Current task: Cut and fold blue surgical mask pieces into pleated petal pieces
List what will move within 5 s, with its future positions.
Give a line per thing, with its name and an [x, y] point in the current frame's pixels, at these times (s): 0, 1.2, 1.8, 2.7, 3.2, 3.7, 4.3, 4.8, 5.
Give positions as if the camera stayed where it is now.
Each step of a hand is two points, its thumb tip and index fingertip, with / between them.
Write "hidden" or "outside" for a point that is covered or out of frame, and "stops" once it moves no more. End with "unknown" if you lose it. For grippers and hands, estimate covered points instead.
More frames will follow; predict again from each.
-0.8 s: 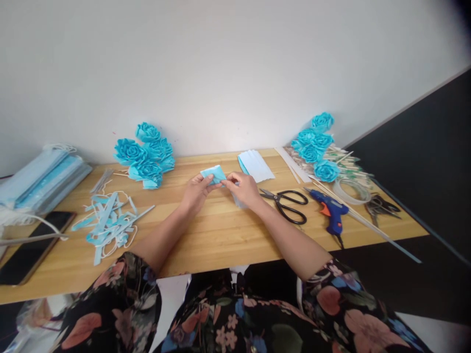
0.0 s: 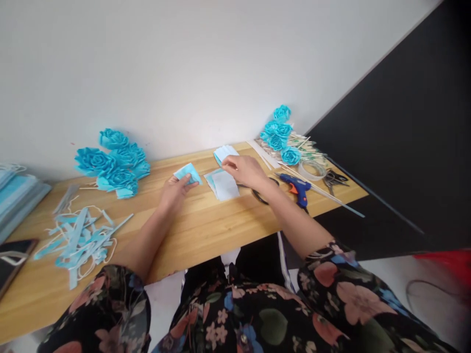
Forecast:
folded blue mask piece: [188, 175] [180, 171] [182, 171] [176, 169] [176, 168] [173, 170] [178, 171] [182, 172] [183, 172]
black-handled scissors: [263, 191] [213, 195] [208, 190] [204, 183] [203, 185] [201, 187] [202, 187] [205, 186] [206, 185]
left hand: [192, 174]/[190, 174] [181, 170]/[182, 166] [185, 171]/[184, 170] [179, 170]/[178, 167] [178, 169]/[176, 168] [178, 168]/[177, 168] [183, 169]/[184, 168] stops
right hand: [224, 168]/[224, 169] [211, 188]/[199, 195] [207, 181]/[194, 188] [198, 172]/[189, 184] [196, 175]/[188, 185] [200, 174]/[188, 186] [198, 174]/[188, 183] [200, 173]/[188, 175] [200, 173]/[188, 174]

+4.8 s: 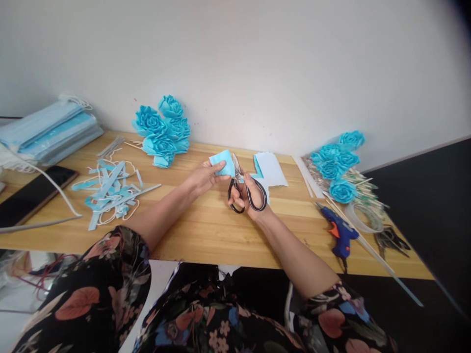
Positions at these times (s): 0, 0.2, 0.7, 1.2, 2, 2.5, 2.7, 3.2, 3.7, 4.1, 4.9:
black-handled scissors: [243, 186] [243, 186] [243, 186] [242, 186] [243, 185] [244, 186] [244, 186] [246, 186] [261, 177] [286, 187] [293, 198]
left hand: [228, 162]/[228, 161] [228, 162]/[229, 160] [228, 162]/[228, 160] [227, 160]/[227, 161] [232, 165]/[232, 167] [232, 165]/[232, 167] [231, 165]/[232, 167] [230, 165]/[228, 166] [225, 159]/[219, 160] stops
right hand: [246, 171]/[228, 168] [246, 171]/[229, 166] [247, 171]/[228, 166] [247, 171]/[226, 169] [251, 170]/[228, 170] [248, 171]/[230, 167] [249, 171]/[231, 165] [250, 172]/[232, 172] [268, 163]/[251, 161] [279, 189]/[282, 179] [258, 181]/[253, 179]

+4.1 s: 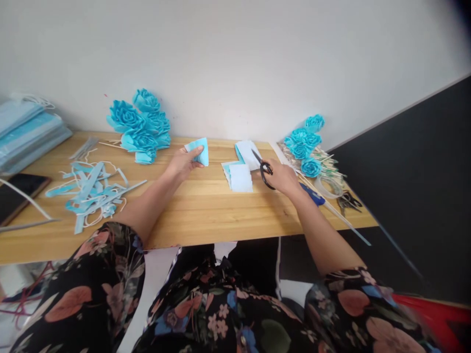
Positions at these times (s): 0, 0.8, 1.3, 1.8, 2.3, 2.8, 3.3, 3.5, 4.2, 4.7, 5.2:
folded blue mask piece: [198, 151] [199, 151] [204, 160] [200, 151] stops
black-handled scissors: [264, 168] [271, 177] stops
white and blue mask piece: [240, 176] [240, 176] [241, 177] [228, 157] [226, 144] [217, 143] [205, 146] [205, 148] [214, 154] [221, 156] [221, 152]
left hand: [205, 146]/[201, 149] [204, 147]/[200, 148] [200, 162]/[206, 156] [224, 162]/[224, 160] [216, 155]/[213, 159] [199, 144]/[196, 150] [194, 140]/[189, 146] [194, 140]/[191, 145] [215, 156]/[214, 159] [223, 159]/[223, 163] [221, 158]/[220, 159]
right hand: [260, 171]/[261, 163] [241, 167]/[236, 166] [241, 169]/[240, 168] [230, 153]/[232, 153] [238, 145]/[238, 145] [231, 152]/[232, 139] [224, 165]/[216, 161] [223, 164]/[216, 163] [218, 165]/[213, 168] [222, 159]/[220, 150] [225, 155]/[223, 149]

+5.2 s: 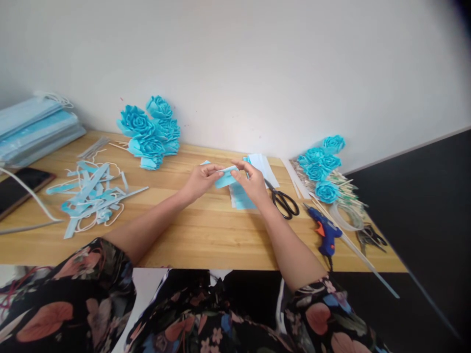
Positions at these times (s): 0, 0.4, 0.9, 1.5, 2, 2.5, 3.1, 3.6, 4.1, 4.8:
black-handled scissors: [280, 199] [280, 199] [280, 199] [280, 199] [280, 199] [280, 199] [280, 199] [280, 199] [280, 199] [294, 193]
white and blue mask piece: [227, 176] [229, 176] [229, 176] [230, 177] [225, 172] [226, 169] [223, 168] [220, 168] [215, 163] [208, 158]
left hand: [228, 173]/[226, 174] [224, 174]/[221, 179] [225, 175]/[220, 180] [226, 173]/[223, 175] [221, 168]/[217, 169] [223, 168]/[216, 169] [226, 172]/[222, 167] [222, 167]/[218, 168] [216, 163]/[213, 164] [206, 156]/[205, 156]
right hand: [232, 170]/[231, 163] [235, 168]/[235, 171] [237, 168]/[236, 170] [226, 178]/[227, 164] [232, 176]/[231, 161] [227, 178]/[229, 157] [230, 177]/[229, 158] [239, 171]/[238, 156] [271, 171]/[267, 164] [276, 196]/[283, 178]

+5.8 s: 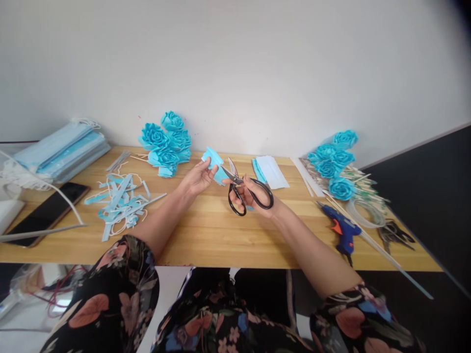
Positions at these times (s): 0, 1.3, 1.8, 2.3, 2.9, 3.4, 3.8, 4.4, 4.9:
white and blue mask piece: [213, 159] [218, 165] [219, 166] [218, 166] [216, 165] [216, 164] [215, 163] [214, 163] [220, 166]
left hand: [211, 158]/[209, 158] [219, 163]/[217, 163] [217, 163]/[213, 162] [216, 164]/[214, 162] [216, 163]/[217, 162] [215, 162]/[217, 161] [218, 161]/[216, 160] [220, 162]/[217, 162] [225, 168]/[224, 166]

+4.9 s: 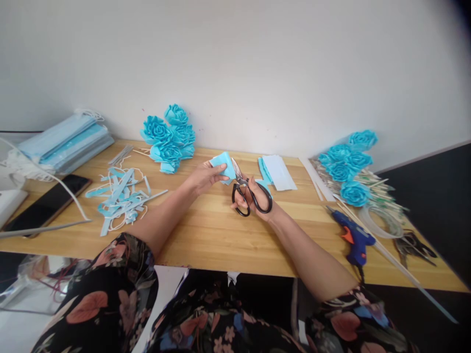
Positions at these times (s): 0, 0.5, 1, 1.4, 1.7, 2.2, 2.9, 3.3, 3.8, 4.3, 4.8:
right hand: [251, 176]/[226, 179] [251, 176]/[229, 173] [249, 177]/[231, 170] [248, 177]/[232, 169] [254, 175]/[228, 175] [252, 176]/[228, 177] [251, 176]/[228, 176] [252, 175]/[231, 173] [251, 176]/[232, 171] [251, 175]/[232, 170] [253, 175]/[229, 175]

